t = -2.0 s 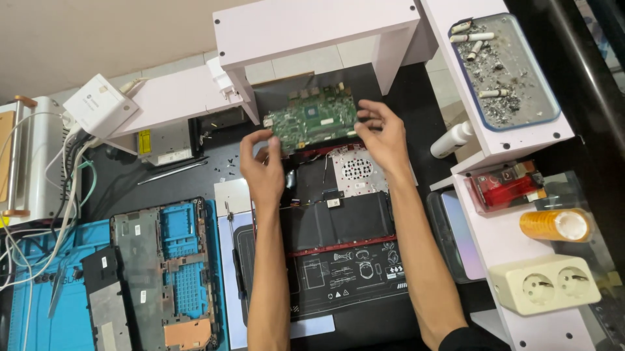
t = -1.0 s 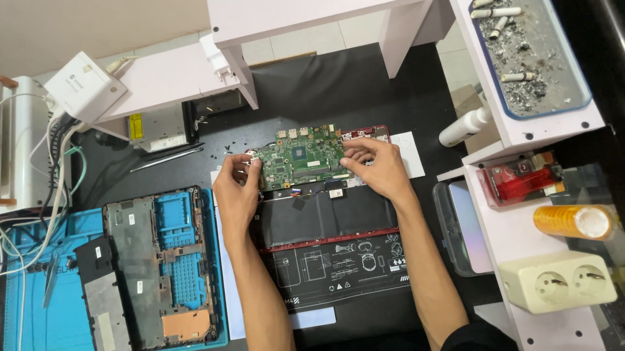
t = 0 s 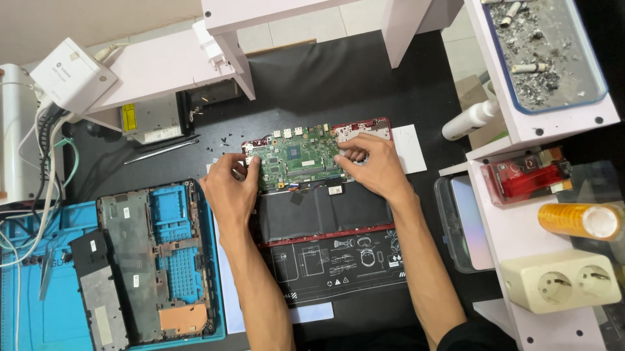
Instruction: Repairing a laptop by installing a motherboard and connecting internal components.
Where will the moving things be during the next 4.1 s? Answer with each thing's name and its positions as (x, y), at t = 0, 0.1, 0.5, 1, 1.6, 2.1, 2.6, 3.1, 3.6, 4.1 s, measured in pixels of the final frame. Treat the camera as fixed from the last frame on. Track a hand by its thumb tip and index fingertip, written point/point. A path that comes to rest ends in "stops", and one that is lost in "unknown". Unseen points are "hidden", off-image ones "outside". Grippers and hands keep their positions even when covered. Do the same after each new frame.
green laptop motherboard: (299, 157) (297, 157) (292, 160) (291, 160) (280, 154) (274, 156) (288, 155) stops
left hand: (257, 159)/(245, 161) (257, 159)/(244, 163) (249, 164)/(241, 162) (247, 163)/(240, 167) (241, 155)/(231, 159) (231, 155)/(224, 159) (247, 154)/(238, 156) (250, 157)/(240, 156) stops
right hand: (338, 159)/(339, 145) (338, 158)/(340, 147) (336, 160)/(339, 148) (333, 162)/(339, 149) (340, 162)/(332, 146) (332, 156)/(324, 149) (337, 149)/(334, 145) (343, 155)/(344, 144) stops

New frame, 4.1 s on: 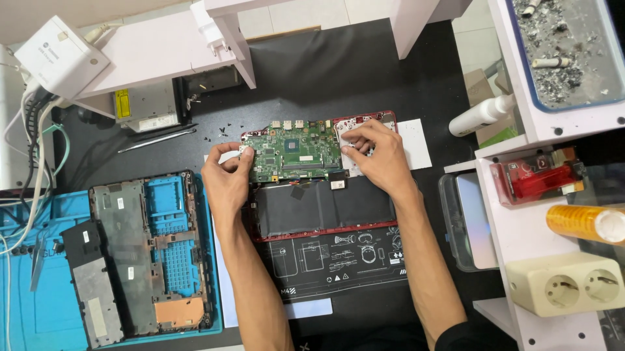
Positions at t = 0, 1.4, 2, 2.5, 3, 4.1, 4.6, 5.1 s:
left hand: (250, 150)/(240, 147) (240, 159)/(235, 156) (240, 158)/(235, 156) (243, 161)/(237, 156) stops
right hand: (345, 151)/(345, 136) (336, 157)/(335, 136) (336, 157)/(334, 136) stops

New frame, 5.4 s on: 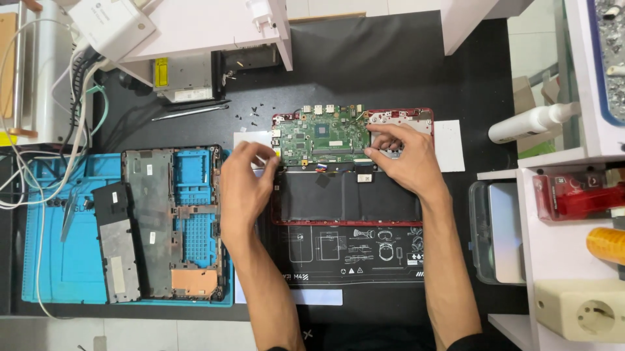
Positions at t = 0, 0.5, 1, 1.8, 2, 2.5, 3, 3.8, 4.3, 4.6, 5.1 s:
left hand: (272, 156)/(269, 152) (280, 174)/(276, 169) (267, 181)/(266, 165) (275, 187)/(266, 170) (275, 188)/(266, 170) (277, 186)/(267, 169) (280, 174)/(273, 167) (279, 171)/(276, 170) (277, 171)/(272, 165) (276, 171)/(269, 158) (277, 169)/(269, 159)
right hand: (368, 151)/(368, 125) (363, 153)/(363, 129) (368, 144)/(368, 128) (293, 186)/(290, 170) (293, 187)/(291, 171) (293, 186)/(283, 169) (294, 185)/(283, 170) (295, 184)/(286, 161) (296, 184)/(287, 162) (336, 157)/(333, 144) (322, 173)/(318, 154)

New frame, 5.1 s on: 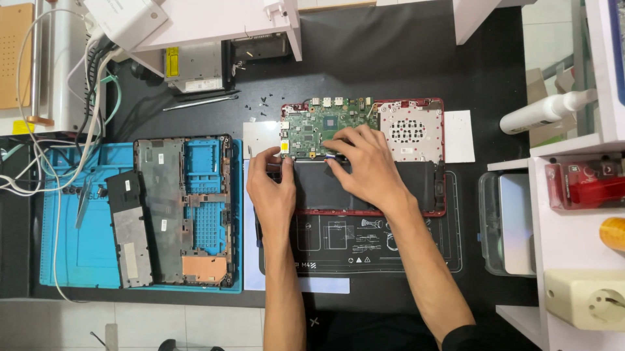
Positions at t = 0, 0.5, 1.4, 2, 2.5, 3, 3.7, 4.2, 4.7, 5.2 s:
left hand: (286, 159)/(278, 149) (286, 157)/(279, 150) (276, 148)/(282, 135) (268, 158)/(283, 132) (278, 153)/(281, 134) (264, 160)/(277, 141) (283, 161)/(279, 141) (286, 159)/(280, 141) stops
right hand: (331, 163)/(327, 143) (330, 165)/(328, 146) (330, 165)/(328, 146) (312, 175)/(303, 158) (311, 174)/(301, 157) stops

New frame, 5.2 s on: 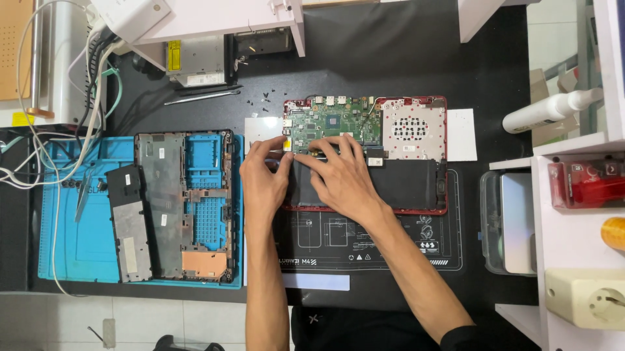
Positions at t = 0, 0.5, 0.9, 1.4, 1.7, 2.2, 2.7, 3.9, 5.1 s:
left hand: (290, 154)/(283, 137) (290, 153)/(285, 137) (286, 156)/(283, 142) (290, 163)/(287, 157) (292, 159)/(287, 157) (296, 157)/(289, 157) (330, 176)/(327, 161) (335, 171)/(330, 157) (333, 170)/(326, 155)
right hand: (316, 173)/(300, 157) (317, 172)/(307, 154) (328, 168)/(319, 145) (333, 167)/(331, 144) (322, 173)/(319, 140) (312, 179)/(311, 148) (355, 165)/(352, 148) (354, 172)/(344, 160) (354, 171)/(344, 158)

